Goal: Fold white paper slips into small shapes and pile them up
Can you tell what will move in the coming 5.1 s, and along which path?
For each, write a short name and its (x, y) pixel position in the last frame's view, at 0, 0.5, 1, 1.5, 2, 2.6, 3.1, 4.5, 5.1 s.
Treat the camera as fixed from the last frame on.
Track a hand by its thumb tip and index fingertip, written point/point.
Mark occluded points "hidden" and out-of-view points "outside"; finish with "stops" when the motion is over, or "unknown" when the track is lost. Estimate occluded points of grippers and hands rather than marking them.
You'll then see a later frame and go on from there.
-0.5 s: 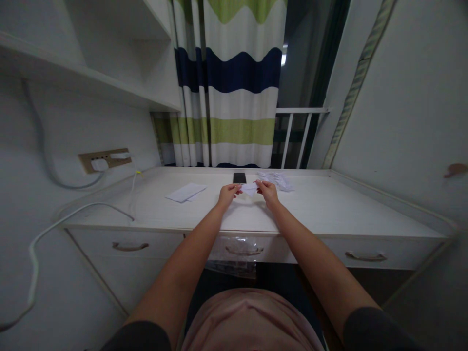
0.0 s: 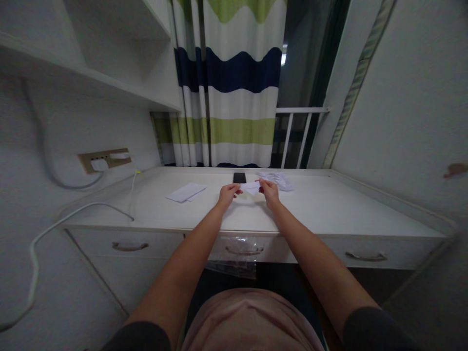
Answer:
white paper slip: (250, 187) (250, 186) (247, 193) (247, 194) (244, 186) (243, 191) stops
left hand: (241, 185)/(242, 189) (240, 185)/(241, 188) (245, 188)/(244, 190) (247, 192)/(244, 192) (238, 187)/(237, 186) (244, 190)/(242, 190) (247, 191)/(242, 189) stops
right hand: (259, 178)/(255, 182) (261, 177)/(255, 183) (250, 183)/(249, 188) (249, 187)/(249, 189) (250, 187)/(253, 185) (244, 191)/(246, 190) (245, 190)/(246, 184) stops

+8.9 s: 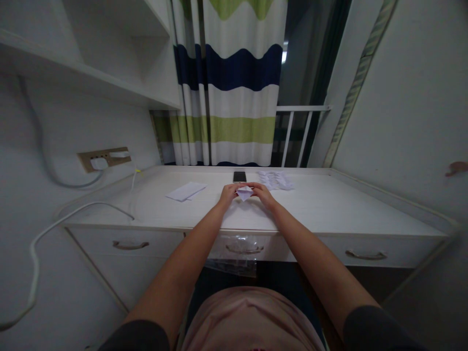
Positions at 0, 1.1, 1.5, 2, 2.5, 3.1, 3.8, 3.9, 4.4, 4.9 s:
left hand: (242, 185)/(245, 186) (249, 194)/(245, 187) (249, 195)/(246, 188) (250, 195)/(246, 190) (249, 191)/(246, 193) (247, 188)/(246, 193) (249, 192)/(247, 196) (250, 193)/(247, 197) (247, 189)/(246, 192) (244, 188)/(245, 189)

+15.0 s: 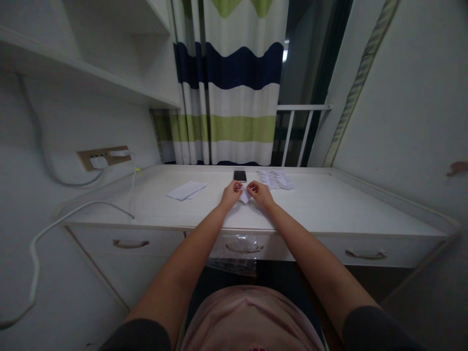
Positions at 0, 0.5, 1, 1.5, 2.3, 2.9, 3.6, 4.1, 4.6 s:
right hand: (247, 189)/(247, 190) (245, 190)/(246, 188) (247, 187)/(250, 185) (249, 186)/(252, 183) (248, 188)/(250, 185) (248, 186)/(247, 185) (249, 186)/(247, 183) (249, 187)/(246, 186) (250, 184)/(247, 181)

